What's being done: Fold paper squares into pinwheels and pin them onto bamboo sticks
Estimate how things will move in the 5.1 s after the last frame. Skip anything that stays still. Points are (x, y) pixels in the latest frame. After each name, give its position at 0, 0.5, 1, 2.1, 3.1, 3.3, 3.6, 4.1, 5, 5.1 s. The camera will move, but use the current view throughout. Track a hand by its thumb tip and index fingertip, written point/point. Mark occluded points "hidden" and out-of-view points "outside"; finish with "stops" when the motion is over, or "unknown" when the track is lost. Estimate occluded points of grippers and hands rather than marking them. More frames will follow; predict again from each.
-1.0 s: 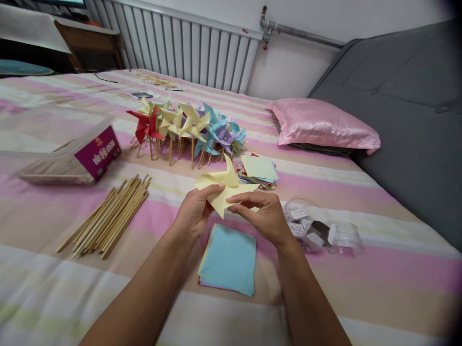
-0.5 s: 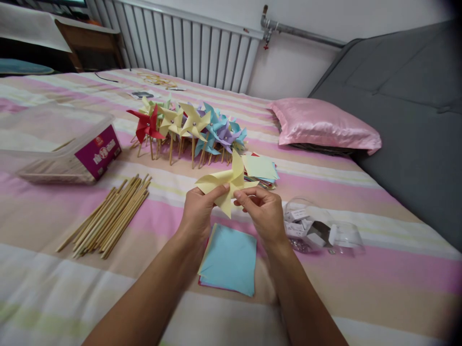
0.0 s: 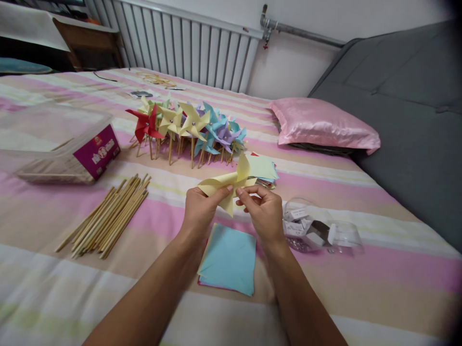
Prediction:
pale yellow paper pinwheel: (232, 185) (235, 185) (235, 185) (241, 193) (240, 209) (238, 206) (222, 190) (223, 190) (229, 185) (229, 185)
left hand: (233, 186)/(232, 182) (238, 189)/(235, 187) (240, 191)/(236, 186) (239, 191)/(240, 191) (241, 212)/(231, 216) (239, 206)/(233, 210) (223, 190)/(220, 191) (223, 191)/(222, 187) (230, 189)/(229, 188) (231, 189)/(230, 187)
right hand: (239, 189)/(239, 195) (239, 189)/(241, 196) (238, 189)/(240, 197) (247, 189)/(250, 176) (242, 209)/(244, 187) (242, 206)/(243, 185) (256, 190)/(260, 176) (229, 212)/(225, 206) (239, 193)/(236, 194) (239, 192)/(236, 194)

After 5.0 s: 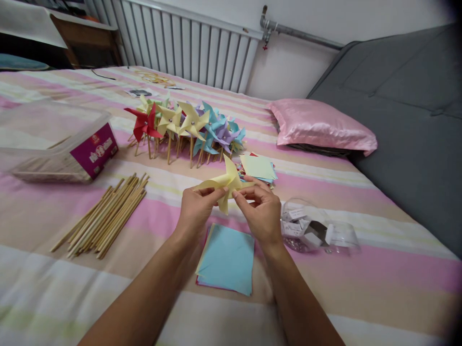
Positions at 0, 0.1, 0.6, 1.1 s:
left hand: (229, 189)/(228, 188) (230, 189)/(229, 187) (231, 192)/(229, 195) (230, 193)/(226, 202)
right hand: (237, 193)/(234, 194) (238, 192)/(235, 194) (235, 192)/(235, 195) (246, 191)/(254, 179)

